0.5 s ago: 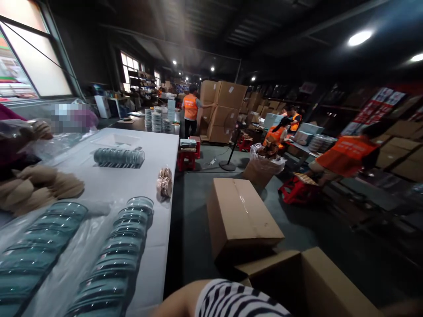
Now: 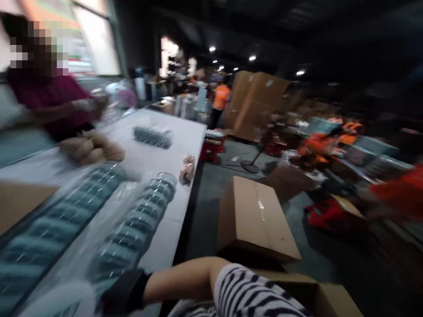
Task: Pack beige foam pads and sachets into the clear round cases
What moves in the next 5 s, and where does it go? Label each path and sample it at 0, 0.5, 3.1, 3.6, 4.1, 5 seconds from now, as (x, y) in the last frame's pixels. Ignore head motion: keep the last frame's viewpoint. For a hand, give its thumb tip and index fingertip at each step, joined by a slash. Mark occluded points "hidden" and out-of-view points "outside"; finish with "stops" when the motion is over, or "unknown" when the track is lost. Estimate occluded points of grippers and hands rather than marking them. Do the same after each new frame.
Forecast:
white round printed label cards: hidden (71, 311) outside outside hidden hidden
long row of clear round cases: (132, 231) (132, 231) (132, 231) (132, 231) (141, 221) (153, 209)

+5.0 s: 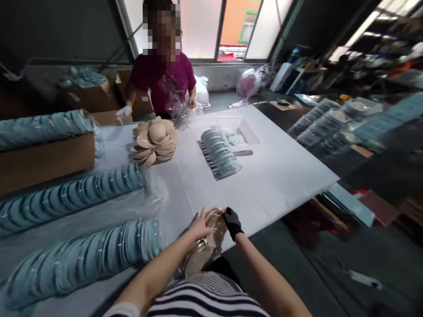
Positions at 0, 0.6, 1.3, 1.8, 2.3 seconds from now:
clear bag of beige foam pads: (206, 240) (234, 200) (275, 171) (275, 163) (275, 163)
short row of clear round cases: (220, 153) (220, 153) (220, 153) (224, 155) (230, 158)
left hand: (211, 231)/(207, 208) (225, 192)/(228, 193) (226, 183)/(220, 180) (216, 135)/(213, 130) (224, 143)/(216, 138)
right hand: (222, 210)/(221, 213) (238, 200)/(228, 191) (281, 165)/(280, 164) (242, 168)/(238, 175) (248, 172)/(246, 176)

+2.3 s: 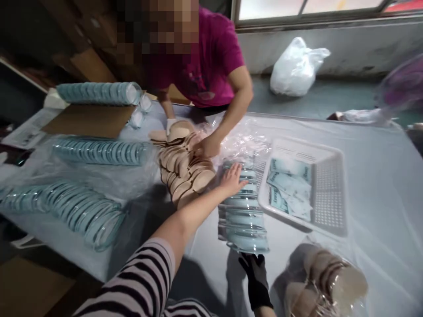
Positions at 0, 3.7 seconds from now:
long row of clear round cases: (69, 210) (155, 245)
short row of clear round cases: (243, 208) (241, 185)
left hand: (246, 183)/(241, 167) (159, 260)/(161, 239)
right hand: (250, 255)/(248, 253) (291, 213)/(301, 206)

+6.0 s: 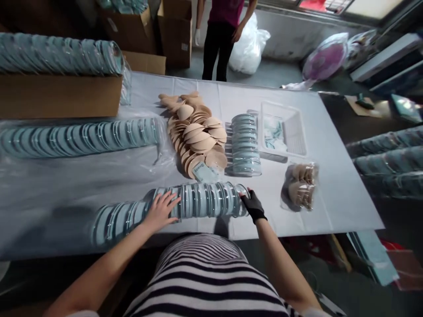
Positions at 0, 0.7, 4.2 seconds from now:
beige foam pad pair: hidden (216, 160) (250, 216)
left hand: (176, 216)/(181, 199) (193, 191)/(192, 179) (241, 220)/(242, 215)
right hand: (241, 191)/(246, 187) (206, 171)/(204, 171) (241, 222)/(243, 218)

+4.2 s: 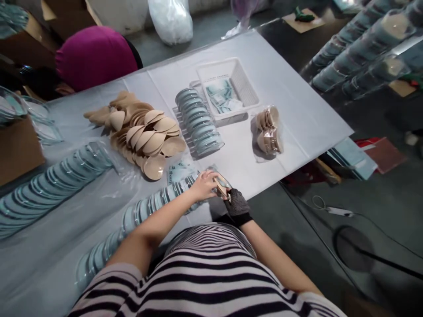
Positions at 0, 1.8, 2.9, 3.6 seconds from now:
beige foam pad pair: (221, 188) hidden (217, 167) (217, 167)
beige foam pad pair: hidden hidden (190, 187) (221, 197)
right hand: (222, 195)/(223, 190) (197, 162)/(198, 163) (199, 198)/(199, 178) (224, 205)/(227, 192)

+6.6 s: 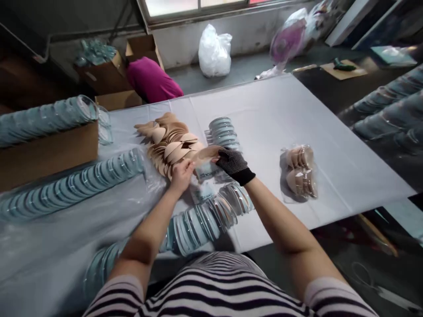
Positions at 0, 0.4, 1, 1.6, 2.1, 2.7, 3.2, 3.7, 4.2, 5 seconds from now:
beige foam pad pair: (205, 156) (204, 206) (215, 194) (237, 248) (237, 248) (233, 245) (224, 238) (216, 220) stops
white and teal sachet: (206, 169) (202, 181) hidden hidden hidden hidden hidden hidden hidden hidden
white and teal sachet: hidden hidden hidden hidden hidden hidden hidden (203, 190) (211, 191) (216, 197)
left hand: (194, 162)/(195, 165) (191, 190)/(207, 190) (194, 185)/(211, 188) (216, 235)/(218, 218) (215, 237)/(217, 222) (214, 239)/(213, 222) (217, 239)/(215, 228) (197, 195)/(204, 186) (209, 195)/(208, 196) (193, 166)/(191, 165)
right hand: (212, 160)/(214, 160) (209, 169)/(207, 162) (224, 205)/(222, 190) (244, 260)/(242, 244) (243, 261)/(241, 244) (242, 259)/(240, 241) (228, 241)/(228, 238) (219, 239)/(220, 239) (216, 196)/(217, 183) (222, 185)/(222, 189)

